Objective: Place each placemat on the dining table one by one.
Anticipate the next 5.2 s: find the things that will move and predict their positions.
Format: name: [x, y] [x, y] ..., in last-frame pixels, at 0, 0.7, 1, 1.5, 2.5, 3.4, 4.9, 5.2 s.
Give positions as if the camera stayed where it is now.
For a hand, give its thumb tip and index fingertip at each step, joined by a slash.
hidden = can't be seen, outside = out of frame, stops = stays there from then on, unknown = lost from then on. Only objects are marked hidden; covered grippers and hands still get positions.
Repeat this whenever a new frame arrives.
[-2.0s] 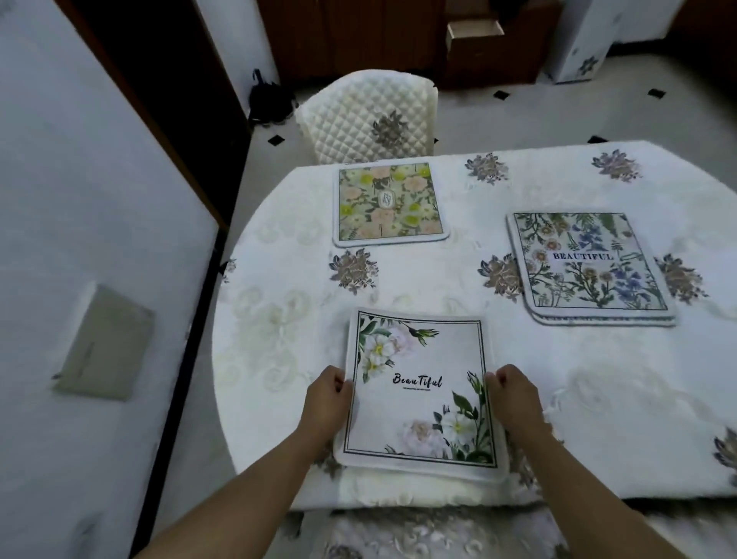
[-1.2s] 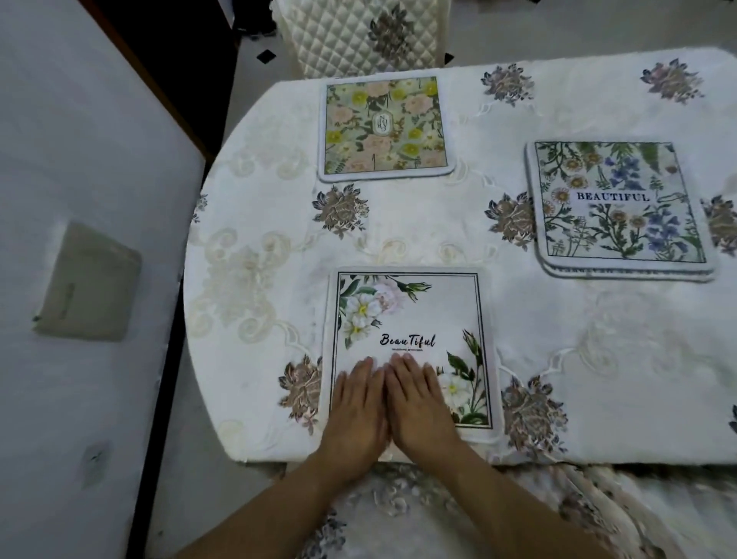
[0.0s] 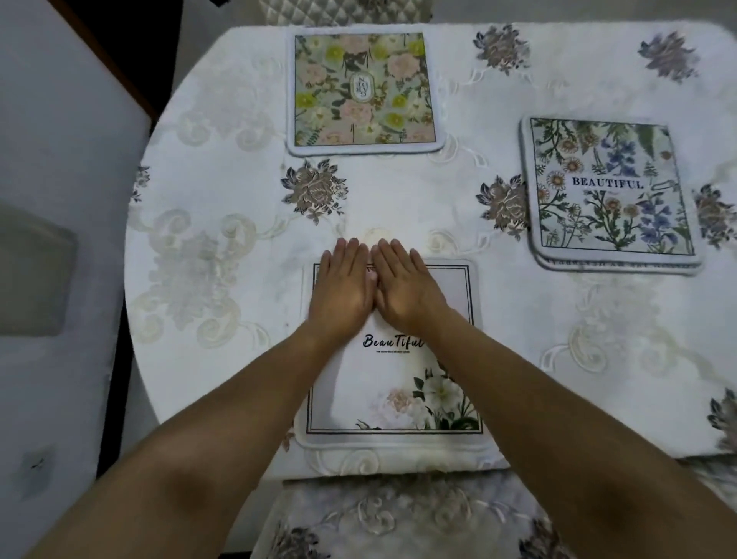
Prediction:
wildflower placemat with BEAUTIFUL in capitals: [609, 187] [609, 187] [609, 187] [609, 187] [609, 187] [616, 189] [688, 395] [675, 380]
left hand: [369, 273]/[362, 249] [333, 373]/[310, 336] [338, 399]/[309, 373] [421, 394]/[387, 351] [615, 312]/[578, 291] [573, 191]/[549, 197] [609, 395]/[617, 412] [594, 381]/[597, 398]
right hand: [377, 280]/[379, 251] [454, 370]/[474, 331] [463, 406]/[474, 362] [573, 411]/[576, 394] outside [711, 193]/[712, 205] outside outside

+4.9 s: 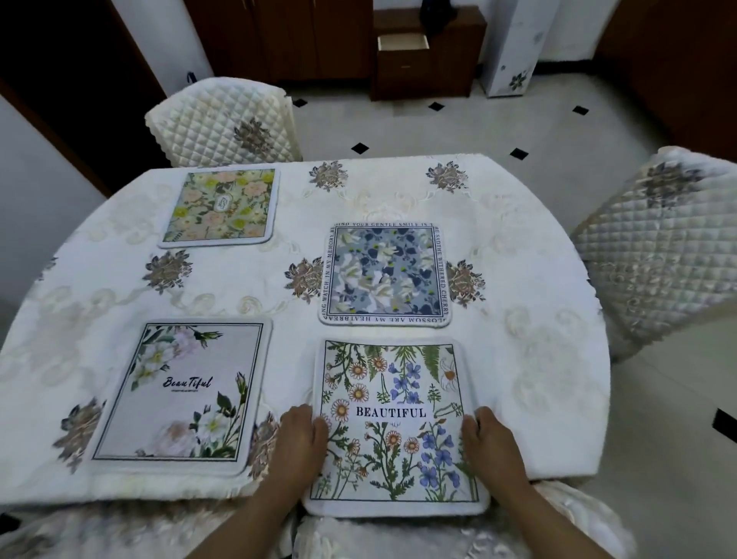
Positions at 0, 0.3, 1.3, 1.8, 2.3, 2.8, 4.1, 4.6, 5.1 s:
wildflower placemat with BEAUTIFUL in capitals: [395, 421] [392, 409] [391, 393] stops
left hand: [318, 418]/[318, 431] [316, 408]/[315, 422] [356, 368]/[340, 341] [367, 346]/[360, 318] [373, 390]/[360, 355] [375, 437]/[364, 401] [343, 416]/[324, 382] [345, 375]/[336, 361] [412, 387]/[394, 375]
right hand: [469, 416]/[476, 436] [465, 404]/[470, 422] [407, 375]/[415, 350] [396, 350]/[398, 321] [406, 380]/[414, 347] [389, 446]/[392, 405] [445, 426]/[464, 403] [469, 391]/[475, 394] [550, 379]/[565, 379]

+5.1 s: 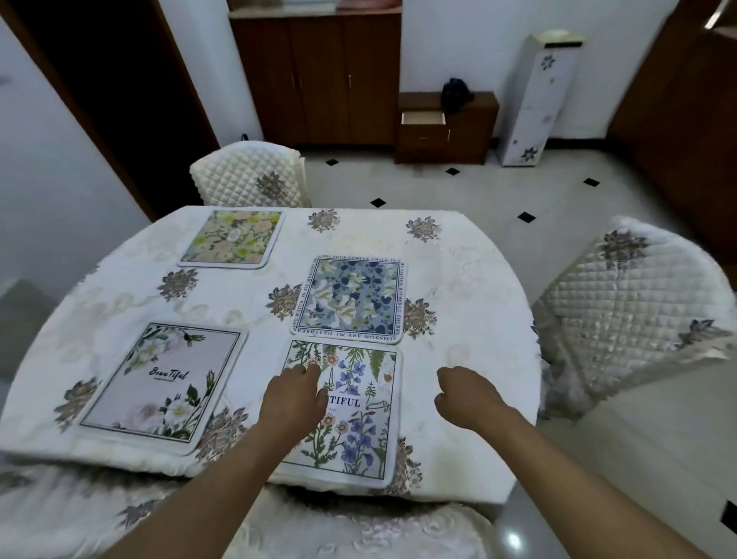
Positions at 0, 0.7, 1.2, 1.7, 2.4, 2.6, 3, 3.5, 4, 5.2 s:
blue floral placemat with text border: [352, 297] [352, 297] [352, 297] [352, 297] [352, 297] [352, 297] [356, 290] [392, 285] [477, 274] [531, 271]
left hand: [326, 385]/[317, 375] [394, 383]/[381, 374] [465, 380]/[445, 374] [428, 368]/[410, 364] [417, 337]/[420, 336] [408, 322]/[412, 320] [392, 318]/[394, 317] [411, 312]/[403, 312] [473, 309]/[473, 314] [524, 311]/[528, 308]
right hand: [446, 394]/[452, 393] [522, 390]/[526, 390] [579, 342]/[582, 341] [495, 306]/[488, 302] [372, 266]/[359, 269] [347, 273]/[334, 272] [313, 290]/[298, 282] [354, 251]/[360, 248] [462, 214]/[473, 214] [511, 219]/[521, 218]

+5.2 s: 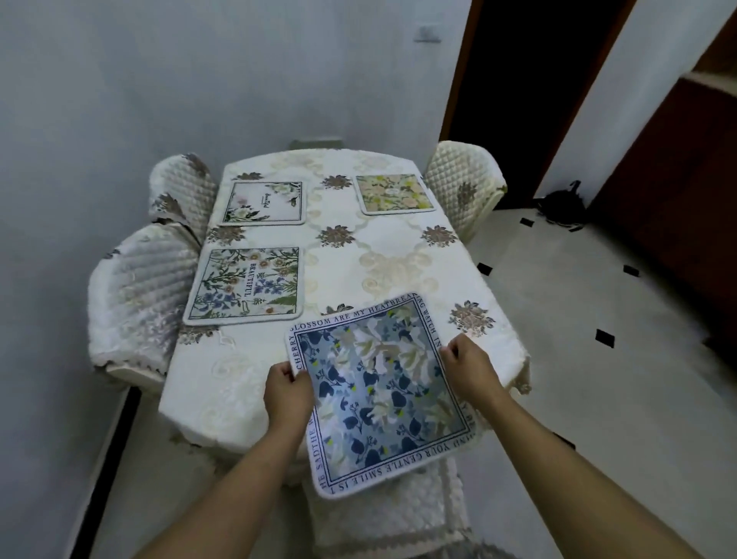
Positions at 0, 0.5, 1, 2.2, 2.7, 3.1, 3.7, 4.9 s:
blue floral placemat with text border: [380, 392] [370, 360] [369, 373] stops
left hand: [301, 369]/[303, 370] [304, 333]/[299, 330] [313, 367]/[304, 354] [356, 410]/[341, 392] [341, 405]/[315, 383] [340, 337]/[325, 322] [328, 339]/[311, 319] [338, 405]/[326, 397]
right hand: [443, 345]/[452, 360] [426, 338]/[434, 350] [429, 355]/[430, 360] [363, 408]/[363, 386] [409, 390]/[413, 364] [354, 347]/[351, 327] [389, 327]/[392, 307] [438, 393]/[433, 382]

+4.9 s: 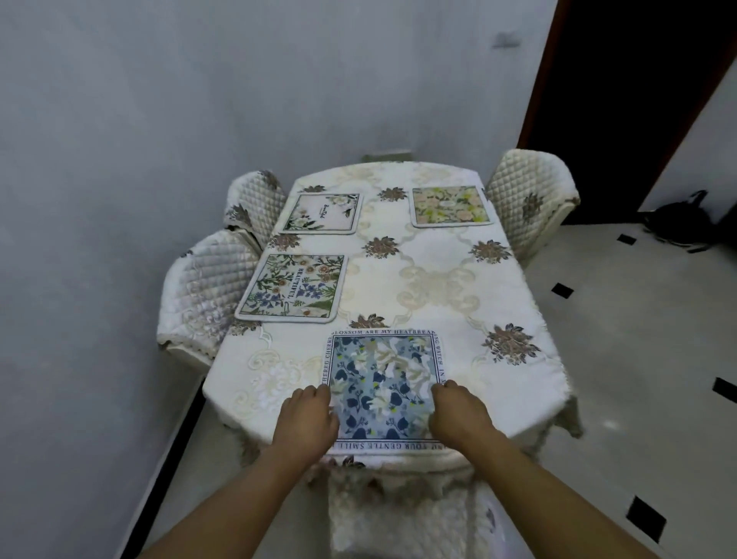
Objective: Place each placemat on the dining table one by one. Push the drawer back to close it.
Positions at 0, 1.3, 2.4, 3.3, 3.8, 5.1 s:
left hand: [335, 409]/[327, 399] outside unknown

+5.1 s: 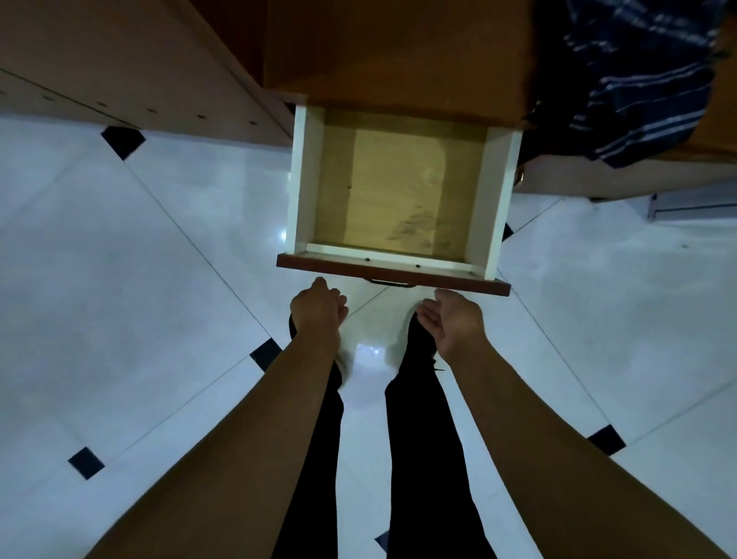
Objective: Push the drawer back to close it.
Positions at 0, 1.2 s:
wooden drawer with pale interior: [397, 202] [409, 131]
left hand: [324, 283]/[333, 289] [358, 118]/[360, 127]
right hand: [431, 296]/[428, 300] [470, 146]/[465, 152]

